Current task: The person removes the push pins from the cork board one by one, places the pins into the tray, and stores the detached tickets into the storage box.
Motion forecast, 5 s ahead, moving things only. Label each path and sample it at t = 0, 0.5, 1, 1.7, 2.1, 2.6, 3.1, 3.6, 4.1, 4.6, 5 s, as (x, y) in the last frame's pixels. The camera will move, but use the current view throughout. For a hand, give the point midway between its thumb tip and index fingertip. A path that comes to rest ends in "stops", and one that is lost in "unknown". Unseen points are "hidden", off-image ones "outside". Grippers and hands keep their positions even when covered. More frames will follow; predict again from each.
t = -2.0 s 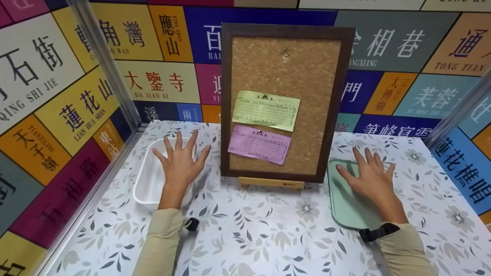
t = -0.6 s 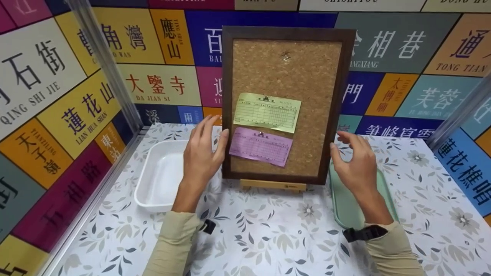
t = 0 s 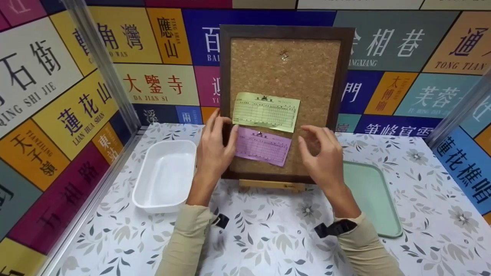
small metal push pin: (259, 133) (259, 133) (259, 133) (258, 133) (259, 134) (258, 135) (258, 136) (258, 136) (258, 139) (265, 142) (273, 146)
left hand: (238, 121) (240, 124) (240, 127) (239, 129) (240, 131) stops
right hand: (306, 130) (279, 134) (267, 133) (266, 133) (266, 133) (265, 134) (264, 135) (264, 135) (264, 138) (272, 140) (280, 144)

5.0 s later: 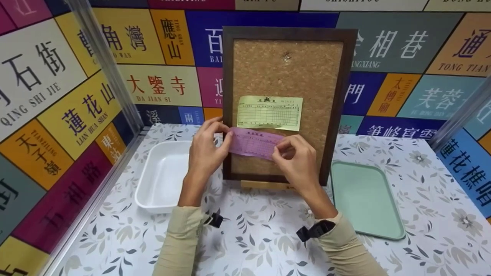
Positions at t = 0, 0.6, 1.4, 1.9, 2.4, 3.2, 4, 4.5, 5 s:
pink paper ticket: (256, 143) (254, 141) (252, 135) (245, 133) (232, 138) (201, 151) (180, 162) (176, 172) (172, 179)
small metal push pin: (275, 147) (288, 152) (314, 154) (331, 155) (345, 157) (354, 160) (352, 161) stops
left hand: (235, 129) (231, 126) (229, 123) (221, 124) (209, 128) (189, 126) (179, 131) (177, 138) (176, 146)
right hand: (282, 146) (295, 149) (320, 151) (336, 153) (351, 156) (360, 157) (359, 159) stops

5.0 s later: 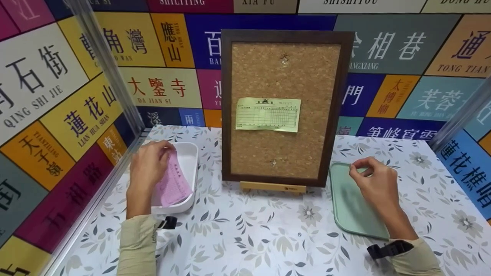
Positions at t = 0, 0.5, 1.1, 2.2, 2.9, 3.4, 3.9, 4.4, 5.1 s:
pink paper ticket: (171, 179) (167, 180) (168, 183) (170, 183) (166, 188) stops
small metal push pin: (351, 166) (350, 169) (347, 180) (346, 187) (345, 186) (345, 186) (345, 186) hidden hidden
left hand: (175, 147) (178, 152) (180, 159) (181, 157) (182, 150) (191, 139) (209, 135) (223, 131) (236, 118)
right hand: (357, 163) (355, 167) (352, 177) (352, 186) (354, 177) (355, 164) (351, 158) (334, 149) (310, 131)

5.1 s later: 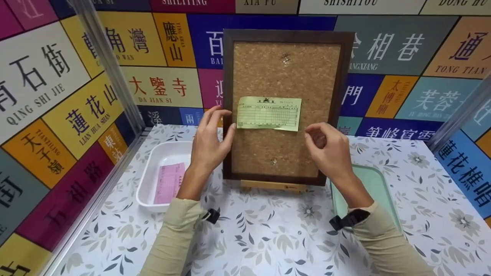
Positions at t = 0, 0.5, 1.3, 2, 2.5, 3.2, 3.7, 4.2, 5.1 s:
yellow-green paper ticket: (269, 113) (269, 113) (269, 113) (269, 113) (265, 113) (264, 113) (265, 113) (262, 115) (248, 114)
small metal push pin: (266, 100) (266, 100) (266, 100) (266, 99) (266, 100) (265, 101) (273, 106) (283, 111) (313, 124)
left hand: (237, 116) (240, 113) (241, 115) (241, 115) (242, 117) (242, 118) (241, 118) (235, 117) (219, 118)
right hand: (310, 130) (294, 117) (277, 103) (271, 98) (271, 98) (270, 101) (280, 104) (290, 108) (319, 121)

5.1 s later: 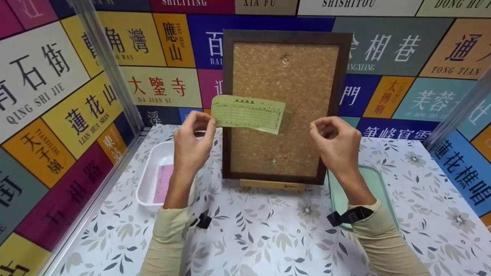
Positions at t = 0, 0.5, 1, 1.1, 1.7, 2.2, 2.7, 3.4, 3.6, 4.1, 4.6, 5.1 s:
yellow-green paper ticket: (248, 113) (230, 103) (220, 115) (217, 117) (207, 132) (199, 145) (189, 154) (174, 165) (171, 166) (173, 172) (176, 178) (177, 180)
small metal push pin: (312, 123) (334, 134) (350, 146) (352, 148) (356, 156) (354, 158) (355, 160) (353, 163) (352, 164) (351, 165) (349, 172) (346, 184)
left hand: (218, 117) (204, 115) (191, 117) (189, 118) (181, 123) (177, 125) (175, 129) (166, 134) (168, 137) (171, 144) (177, 151) (181, 154)
right hand: (318, 121) (339, 131) (355, 144) (357, 146) (361, 153) (360, 154) (359, 156) (357, 160) (357, 161) (355, 163) (354, 168) (352, 181)

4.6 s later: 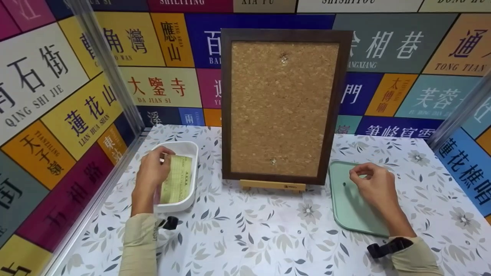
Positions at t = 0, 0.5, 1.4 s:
small metal push pin: (351, 172) (347, 184) (346, 188)
right hand: (355, 168) (353, 181) (352, 185)

